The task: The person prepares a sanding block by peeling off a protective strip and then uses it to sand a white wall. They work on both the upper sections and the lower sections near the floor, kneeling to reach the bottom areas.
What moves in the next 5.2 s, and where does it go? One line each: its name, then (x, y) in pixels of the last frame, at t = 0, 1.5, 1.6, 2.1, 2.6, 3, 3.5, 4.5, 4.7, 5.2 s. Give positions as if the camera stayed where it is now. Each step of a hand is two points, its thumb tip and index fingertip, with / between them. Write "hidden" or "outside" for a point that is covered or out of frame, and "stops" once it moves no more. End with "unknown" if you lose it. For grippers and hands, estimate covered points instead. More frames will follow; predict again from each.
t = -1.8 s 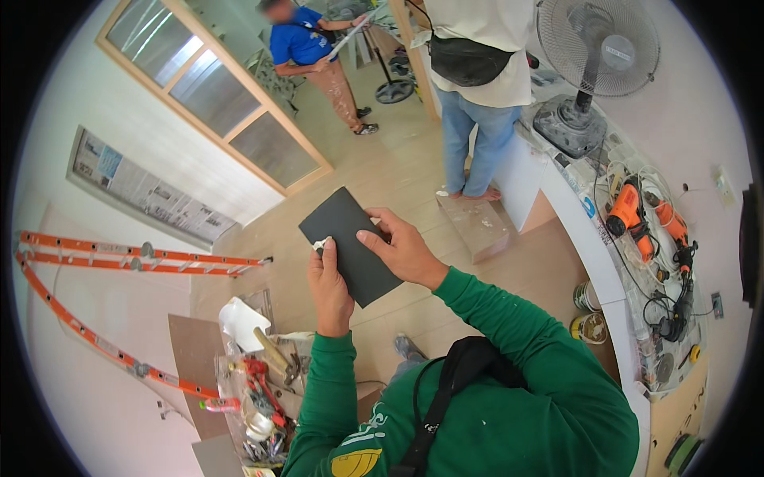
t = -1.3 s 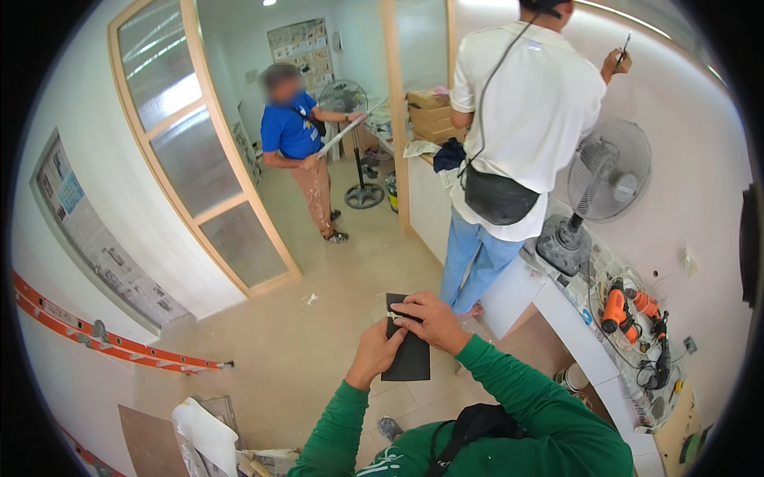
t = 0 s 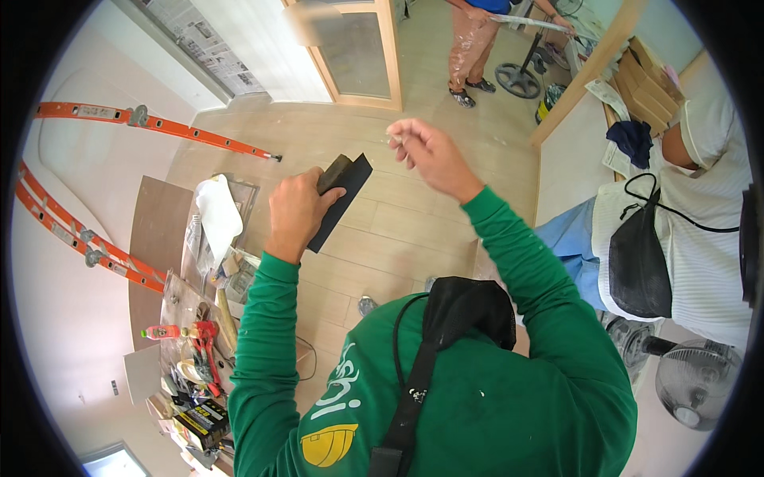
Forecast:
dark sandpaper sheet: (338, 197) (331, 195) (339, 200) (312, 201) (301, 207) (306, 200) (313, 182) (363, 154) (373, 153) (381, 126)
white tape strip: hidden (339, 165) (346, 168) hidden hidden hidden hidden hidden hidden (409, 105)
left hand: (341, 191)/(318, 188) (270, 183)/(288, 171) (286, 186)/(300, 176) (301, 178)/(313, 175) (300, 184)/(311, 190) (304, 176)/(315, 183) (312, 168)/(318, 170) (361, 137)/(365, 142) (363, 124)/(369, 125) (365, 101)/(372, 107)
right hand: (404, 137)/(398, 145) (376, 132)/(358, 132) (383, 134)/(377, 129) (318, 188)/(320, 169) (318, 188)/(318, 181) (325, 179)/(325, 173) (331, 172)/(334, 168) (376, 136)/(381, 134) (385, 128)/(388, 129) (422, 105)/(418, 109)

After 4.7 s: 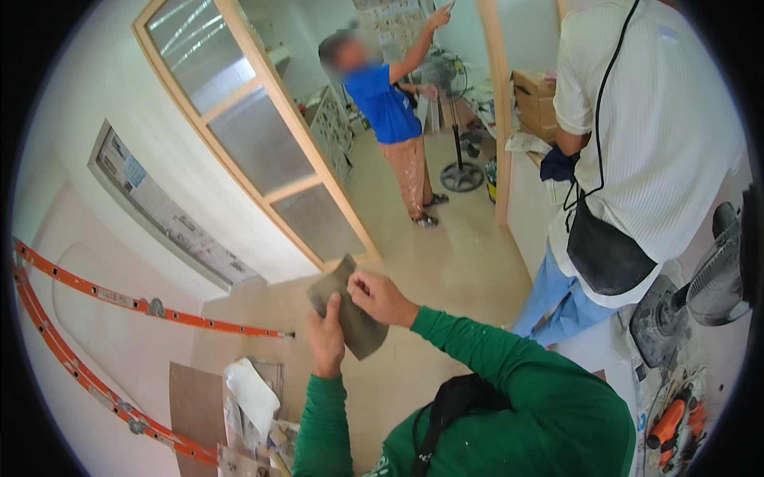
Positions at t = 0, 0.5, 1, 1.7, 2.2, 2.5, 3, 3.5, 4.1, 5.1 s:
dark sandpaper sheet: (350, 310) (347, 290) (278, 308) (289, 327) (241, 316) (273, 300) (319, 312) (351, 308) (349, 330) (363, 431)
white tape strip: hidden (361, 267) (348, 280) (329, 301) (434, 268) (304, 259) (312, 288) (329, 284) hidden hidden
left hand: (334, 292)/(340, 291) (328, 277)/(336, 278) (265, 286)/(273, 290) (246, 314)/(254, 315) (216, 295)/(220, 293) (225, 288)/(236, 282) (254, 307)/(222, 277) (321, 302)/(317, 293) (326, 305)/(332, 309) (343, 435)/(346, 440)
right hand: (351, 290)/(354, 289) (369, 263)/(368, 267) (337, 274)/(345, 275) (347, 293)/(362, 303) (435, 257)/(428, 262) (384, 277)/(376, 274) (328, 284)/(329, 292) (341, 270)/(343, 267) (342, 304)/(344, 297) (390, 312)/(402, 321)

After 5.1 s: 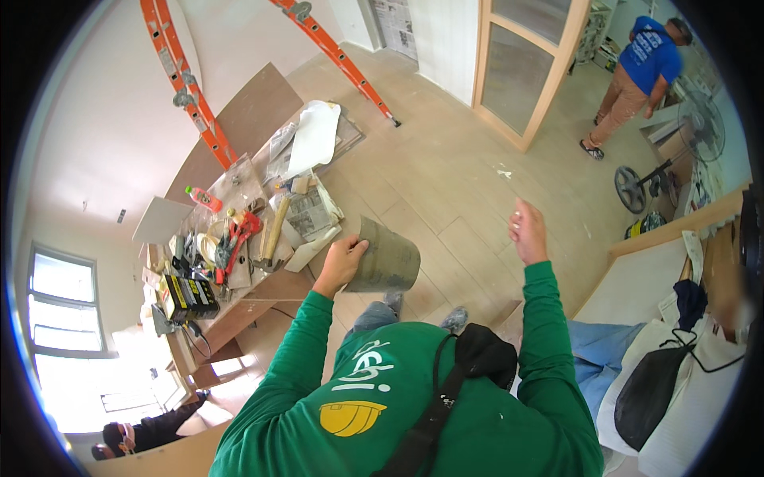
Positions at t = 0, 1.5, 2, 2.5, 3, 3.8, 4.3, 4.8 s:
dark sandpaper sheet: (383, 255) (220, 255) (243, 249) (238, 253) (228, 248) (318, 117) (377, 90) (392, 77)
white tape strip: hidden (199, 209) (221, 199) (213, 210) (194, 241) (192, 218) (190, 206) hidden
left hand: (365, 241)/(361, 247) (203, 219)/(208, 208) (224, 200)/(234, 197) (218, 213)/(224, 207) (196, 237)/(197, 232) (182, 228)/(183, 234) (193, 198)/(186, 204) (253, 177)/(250, 171)
right hand: (521, 199)/(520, 217) (190, 205)/(199, 208) (211, 200)/(219, 200) (212, 222)/(215, 209) (207, 245)/(215, 235) (324, 123)/(331, 130) (386, 89)/(393, 95) (397, 74)/(404, 79)

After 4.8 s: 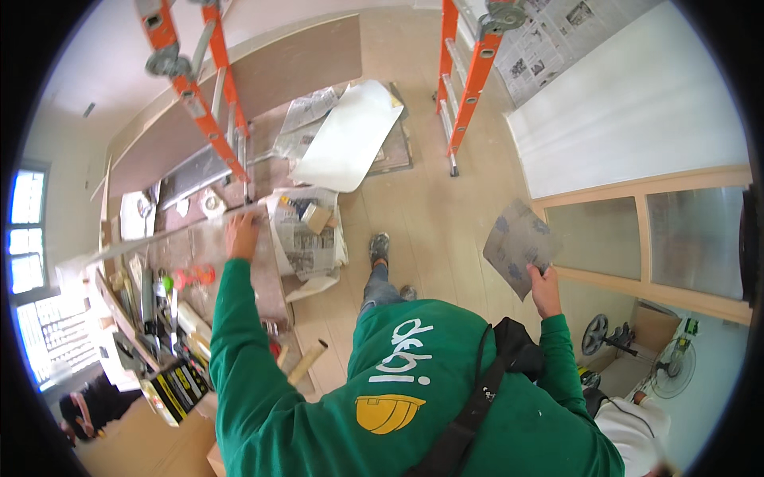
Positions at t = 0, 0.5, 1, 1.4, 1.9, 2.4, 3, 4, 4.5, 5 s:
dark sandpaper sheet: (521, 247) (516, 157) (567, 110) (575, 51) outside outside outside hidden hidden hidden
left hand: (258, 229)/(255, 215) (400, 179)/(392, 162) (552, 99)/(550, 102) (571, 45)/(569, 48) outside outside outside unknown
right hand: (530, 263)/(528, 264) (542, 180)/(534, 168) (596, 131)/(596, 116) (587, 60)/(588, 52) outside outside outside outside outside outside

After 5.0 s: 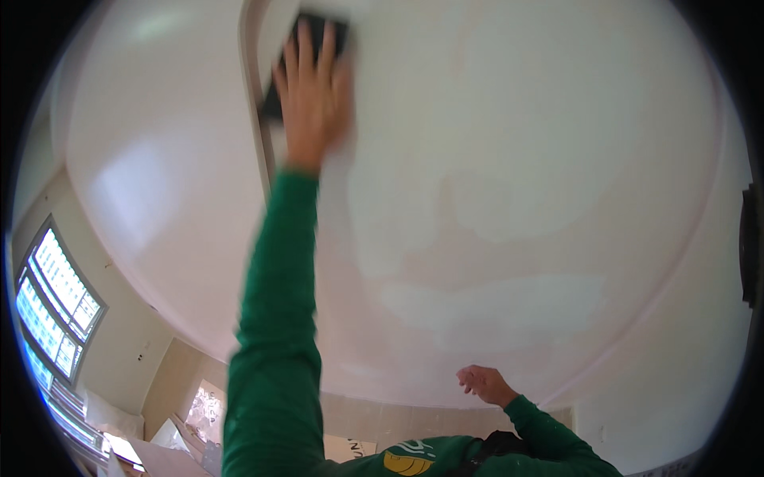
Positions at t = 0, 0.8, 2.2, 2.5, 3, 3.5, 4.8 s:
dark sandpaper sheet: (304, 68) (368, 185) (467, 201) outside (332, 41) (312, 120) (250, 228)
left hand: (339, 79)/(326, 40) (389, 205)/(396, 160) (483, 205)/(506, 163) (471, 17)/outside (411, 65)/(406, 16) (377, 152)/(386, 102) (283, 262)/(249, 241)
right hand: (463, 379)/(458, 381) (482, 395)/(476, 398) (489, 422)/(490, 423) (487, 424)/(491, 423) (499, 429)/(502, 430) (511, 431)/(512, 433) (469, 394)/(471, 382)

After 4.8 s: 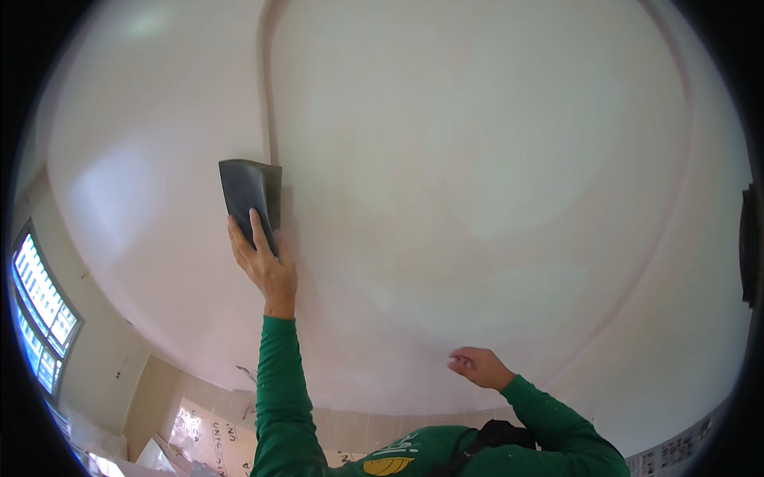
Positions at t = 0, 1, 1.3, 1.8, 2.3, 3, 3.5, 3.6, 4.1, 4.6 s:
dark sandpaper sheet: (252, 203) (363, 260) (362, 256) (339, 183) (457, 86) (387, 209) (428, 233) (444, 230) (464, 199) (534, 103)
left hand: (277, 235)/(251, 212) (391, 315)/(370, 262) (388, 286)/(368, 251) (374, 212)/(350, 172) (478, 131)/(479, 90) (415, 228)/(364, 214) (408, 229)/(421, 225) (430, 227)/(442, 223) (381, 204)/(372, 178) (365, 213)/(356, 185)
right hand: (450, 365)/(451, 355) (383, 268)/(368, 261) (414, 289)/(408, 281) (470, 325)/(466, 322) (487, 301)/(484, 294) (442, 273)/(449, 240) (439, 266)/(452, 230) (450, 266)/(463, 227) (446, 230)/(456, 198) (508, 122)/(528, 98)

